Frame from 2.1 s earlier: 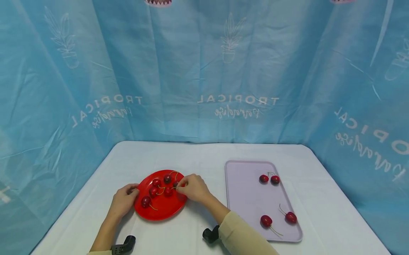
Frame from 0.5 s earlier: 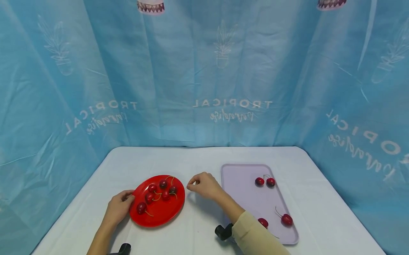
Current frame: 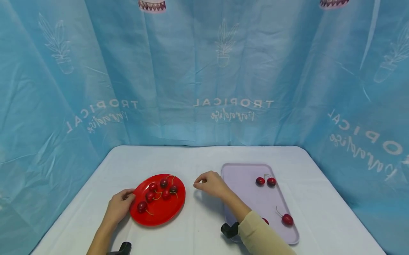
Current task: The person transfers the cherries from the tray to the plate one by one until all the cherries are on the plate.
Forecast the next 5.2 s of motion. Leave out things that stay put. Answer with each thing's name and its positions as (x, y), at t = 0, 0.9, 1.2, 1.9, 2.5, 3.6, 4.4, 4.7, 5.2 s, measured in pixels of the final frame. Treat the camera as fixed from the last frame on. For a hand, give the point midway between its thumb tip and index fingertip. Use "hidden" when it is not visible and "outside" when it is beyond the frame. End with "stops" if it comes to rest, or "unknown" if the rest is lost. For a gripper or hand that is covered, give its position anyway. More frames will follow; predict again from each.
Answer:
single dark red cherry: (265, 221) hidden hidden hidden hidden hidden hidden (274, 225) (275, 224)
right hand: (195, 185) (204, 181) (208, 180) (215, 177) (224, 177) (237, 175) (245, 172) (249, 171) (257, 167)

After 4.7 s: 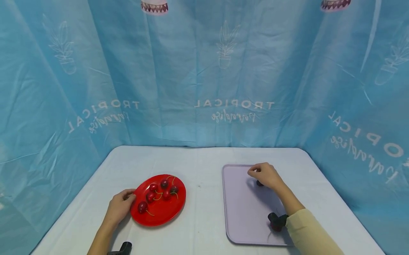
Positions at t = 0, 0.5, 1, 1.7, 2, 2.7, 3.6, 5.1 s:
pair of red cherries with joined stems: (260, 183) (260, 183) (260, 183) (260, 183) (260, 183) (268, 185) (262, 182) (244, 178)
right hand: (250, 172) (258, 169) (266, 168) (270, 174) (270, 177) (269, 177) (261, 171) (246, 170)

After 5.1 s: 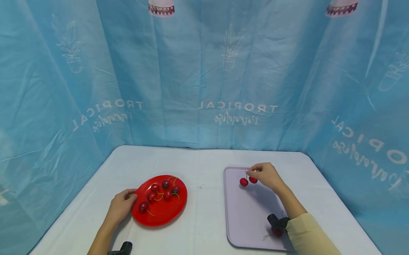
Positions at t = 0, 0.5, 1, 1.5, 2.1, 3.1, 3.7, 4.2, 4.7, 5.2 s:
pair of red cherries with joined stems: (249, 181) (241, 181) (236, 181) (230, 181) (220, 185) (208, 185) (199, 187) (192, 188) (186, 189) (179, 195)
right hand: (248, 173) (241, 173) (236, 174) (230, 174) (220, 177) (207, 178) (198, 179) (191, 180) (186, 182) (180, 187)

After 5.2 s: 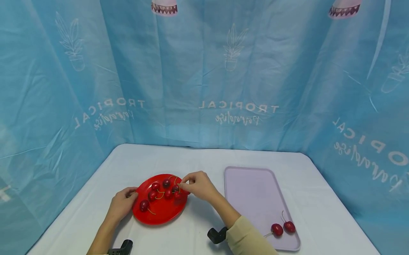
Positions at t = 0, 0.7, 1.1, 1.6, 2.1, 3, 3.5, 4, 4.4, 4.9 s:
pair of red cherries with joined stems: (180, 194) (177, 198) (176, 198) stops
right hand: (181, 186) (177, 189) (178, 188) (181, 186) (190, 185) (200, 189) (205, 189) (212, 186) (219, 186) (227, 185)

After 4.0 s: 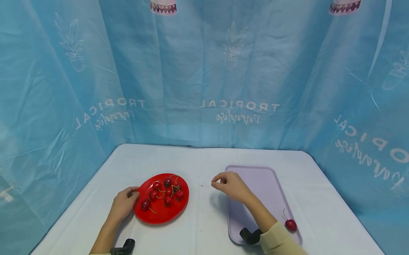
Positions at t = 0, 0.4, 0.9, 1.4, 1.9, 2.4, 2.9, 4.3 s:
right hand: (213, 185) (219, 185) (228, 184) (236, 183) (243, 185) (252, 188) (261, 191) (282, 201)

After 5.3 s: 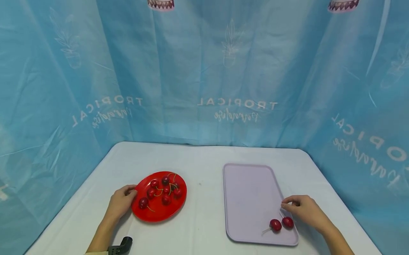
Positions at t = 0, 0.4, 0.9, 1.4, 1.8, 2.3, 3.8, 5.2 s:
single dark red cherry: (288, 222) (288, 222) (288, 222) (288, 221) (283, 210) (273, 204) (237, 194) (221, 194)
right hand: (283, 206) (283, 207) (281, 210) (280, 210) (280, 205) (273, 199) (238, 190) (221, 189)

